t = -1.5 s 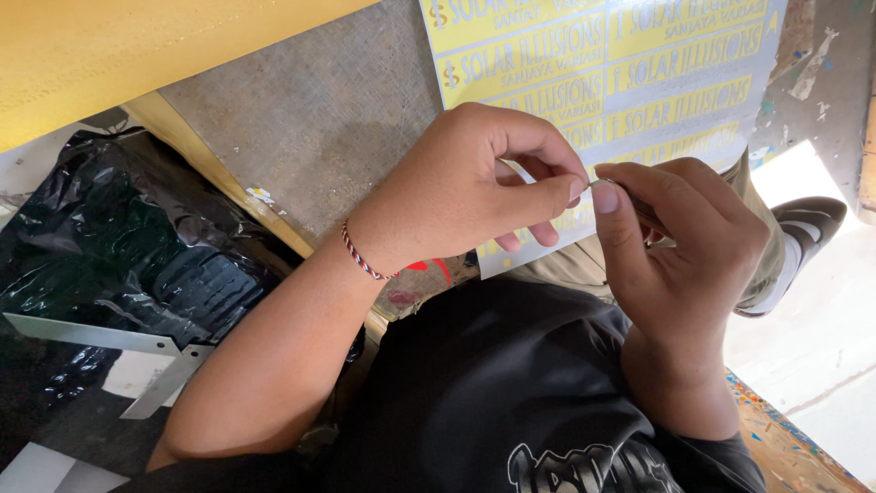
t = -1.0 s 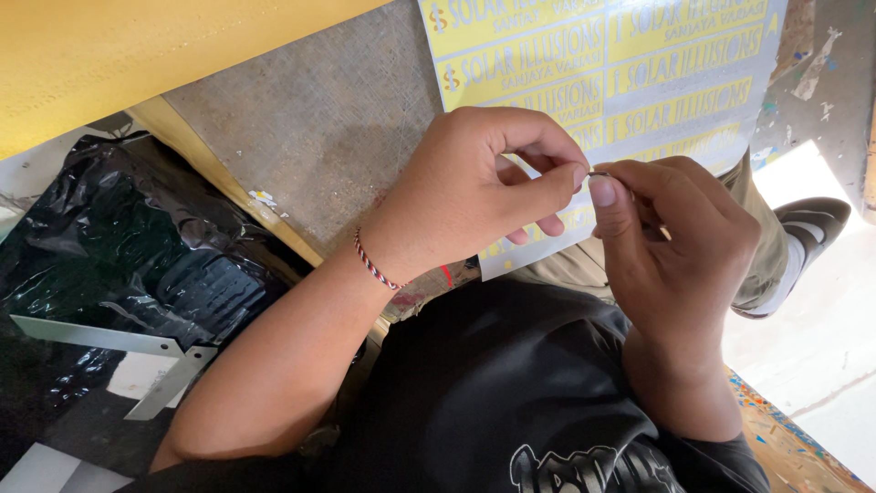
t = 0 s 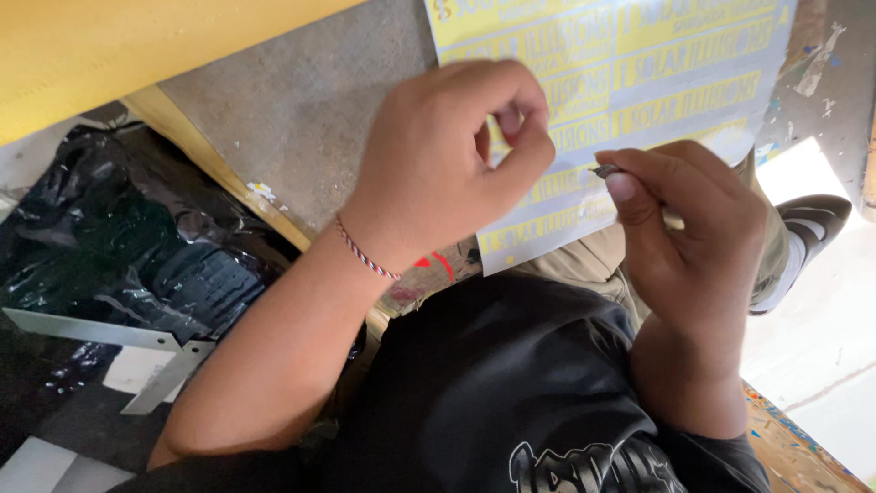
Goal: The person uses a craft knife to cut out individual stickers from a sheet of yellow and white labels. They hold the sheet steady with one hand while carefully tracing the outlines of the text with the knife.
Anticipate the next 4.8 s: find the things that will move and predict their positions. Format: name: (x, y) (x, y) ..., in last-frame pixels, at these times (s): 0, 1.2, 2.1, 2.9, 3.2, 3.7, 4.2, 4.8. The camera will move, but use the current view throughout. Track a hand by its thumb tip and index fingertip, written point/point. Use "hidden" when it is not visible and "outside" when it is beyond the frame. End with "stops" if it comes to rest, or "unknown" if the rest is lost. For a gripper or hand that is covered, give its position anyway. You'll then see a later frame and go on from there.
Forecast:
craft knife: (643, 192) (529, 205) (526, 202) (525, 201) (537, 199) (595, 203) (546, 271) (587, 226)
yellow and white label sheet: (610, 96) (610, 96) (610, 96) (610, 96) (610, 96) (608, 126) (621, 109) (602, 91)
left hand: (547, 132)/(538, 133) (473, 190)/(452, 167) (479, 192)/(457, 168) (473, 188)/(457, 167) (466, 188)/(457, 168) (468, 177)/(442, 188) (473, 152)/(449, 189) (456, 54)/outside
right hand: (611, 173)/(613, 153) (504, 202)/(517, 198) (497, 197)/(508, 188) (498, 197)/(508, 187) (515, 197)/(529, 191) (556, 191)/(572, 181) (512, 249)/(497, 207) (544, 226)/(548, 191)

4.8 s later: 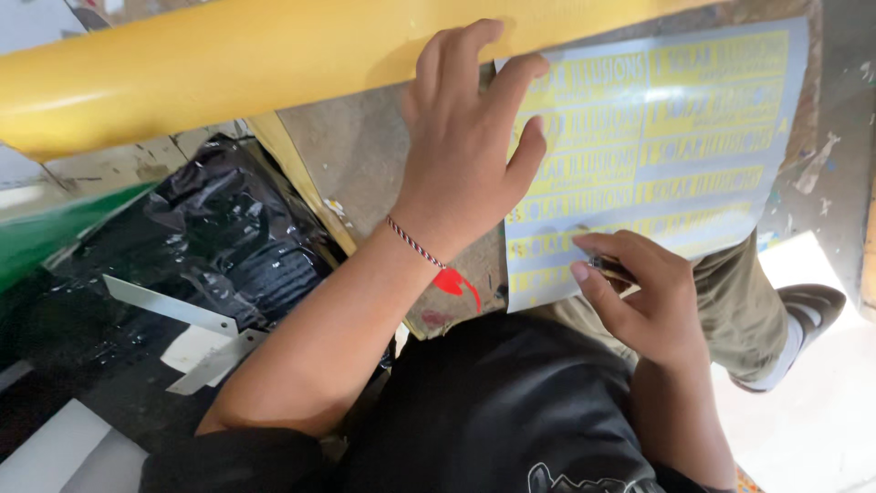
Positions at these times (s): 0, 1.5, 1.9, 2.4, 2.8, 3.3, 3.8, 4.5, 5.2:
craft knife: (616, 270) outside outside outside outside outside (640, 125) (604, 171) (586, 189)
left hand: (534, 124)/(536, 68) (512, 128)/(504, 33) (511, 127)/(503, 32) (512, 127)/(504, 35) (510, 130)/(502, 36) (510, 133)/(504, 38) (519, 133)/(522, 35) (511, 144)/(529, 35) (524, 154)/(549, 106)
right hand: (579, 266)/(584, 239) outside outside outside outside outside (577, 131)/(599, 123) (544, 190)/(544, 202) (523, 232)/(533, 220)

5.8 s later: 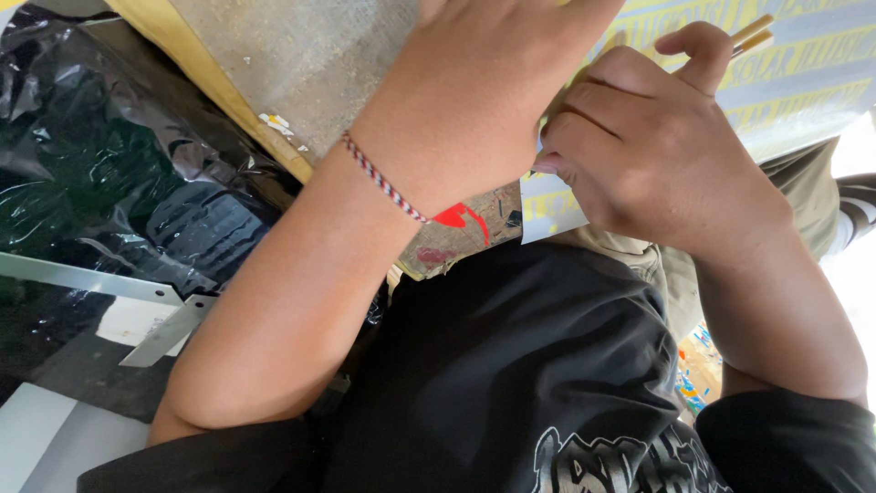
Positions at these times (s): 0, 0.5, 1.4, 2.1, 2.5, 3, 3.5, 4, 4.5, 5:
craft knife: (654, 93) (652, 92) (662, 96) (715, 174) (725, 194) (666, 314) (664, 242) (762, 263) outside outside
left hand: (561, 129)/outside (511, 132)/(648, 4) (524, 111)/(643, 1) (506, 134)/outside (509, 107)/outside (524, 23)/outside (504, 44)/outside (540, 26)/outside (522, 33)/outside (527, 18)/outside
right hand: (552, 157)/(570, 149) (581, 141)/(562, 155) (605, 134)/(567, 144) (672, 165)/(697, 165) (693, 186)/(707, 183) (642, 302)/(658, 297) (620, 239)/(610, 211) (744, 256)/(701, 212) outside outside

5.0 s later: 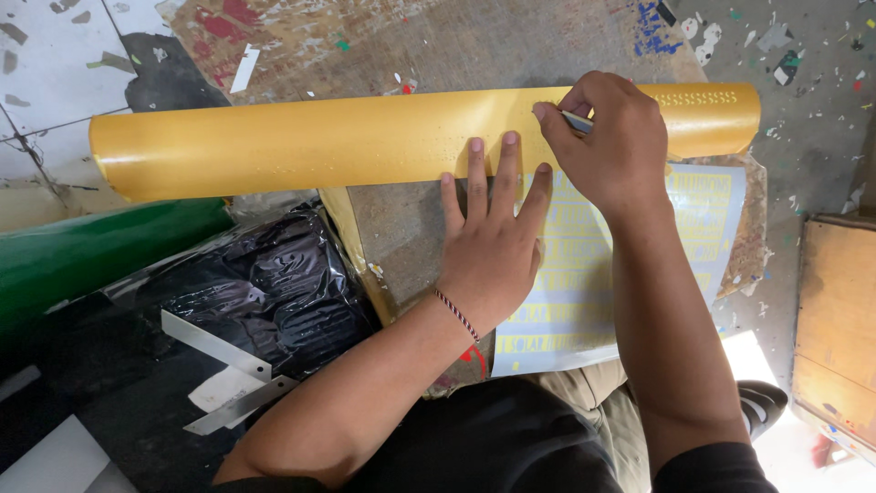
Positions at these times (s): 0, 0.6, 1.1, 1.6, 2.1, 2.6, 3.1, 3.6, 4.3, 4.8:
craft knife: (579, 122) (580, 120) (578, 116) (580, 118) (582, 118) (581, 116) (581, 119) (589, 119) (708, 301) (680, 388)
left hand: (534, 243)/(545, 169) (534, 241)/(545, 169) (536, 242)/(545, 169) (535, 243)/(545, 169) (538, 244)/(545, 168) (537, 245)/(546, 169) (537, 246)/(546, 170) (540, 246)/(549, 170) (545, 249)/(564, 166) (551, 248)/(570, 169)
right hand: (543, 108)/(572, 115) (544, 105)/(573, 108) (544, 102)/(572, 108) (544, 103)/(573, 109) (547, 104)/(574, 109) (547, 104)/(577, 109) (545, 108)/(575, 112) (550, 105)/(582, 109) (672, 283)/(685, 293) (658, 366)/(664, 372)

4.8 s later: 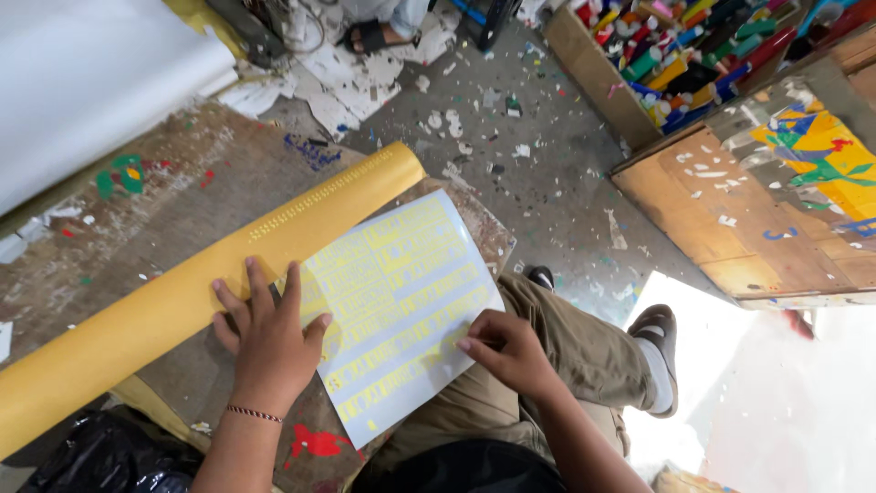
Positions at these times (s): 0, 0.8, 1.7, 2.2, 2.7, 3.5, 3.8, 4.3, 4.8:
craft knife: (490, 345) (494, 377) (460, 335) (375, 370) (375, 377) (376, 392) stops
left hand: (328, 322)/(296, 267) (332, 315)/(309, 264) (324, 307)/(299, 252) (322, 325)/(312, 346) (324, 325)/(316, 338) (334, 347)/(322, 357) (336, 354)/(322, 357) (339, 402)/(326, 384) (351, 396)/(332, 375)
right hand: (463, 342)/(474, 343) (472, 377)/(478, 377) (431, 334)/(439, 335) (348, 386)/(360, 372) (354, 389)/(363, 376) (359, 400)/(368, 390) stops

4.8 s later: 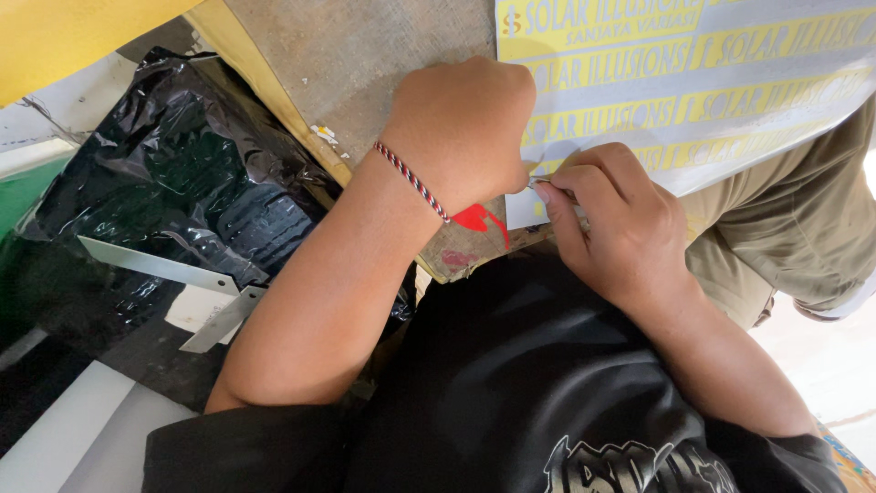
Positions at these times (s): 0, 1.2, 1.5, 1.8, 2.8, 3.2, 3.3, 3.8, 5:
craft knife: (569, 196) (614, 180) (639, 163) (687, 155) outside outside outside outside outside
left hand: (512, 165)/(498, 121) (512, 172)/(500, 130) (547, 159)/(501, 145) outside outside stops
right hand: (543, 188)/(560, 182) (574, 171)/(591, 163) (597, 162)/(609, 160) (664, 160)/(662, 150) outside outside outside outside outside

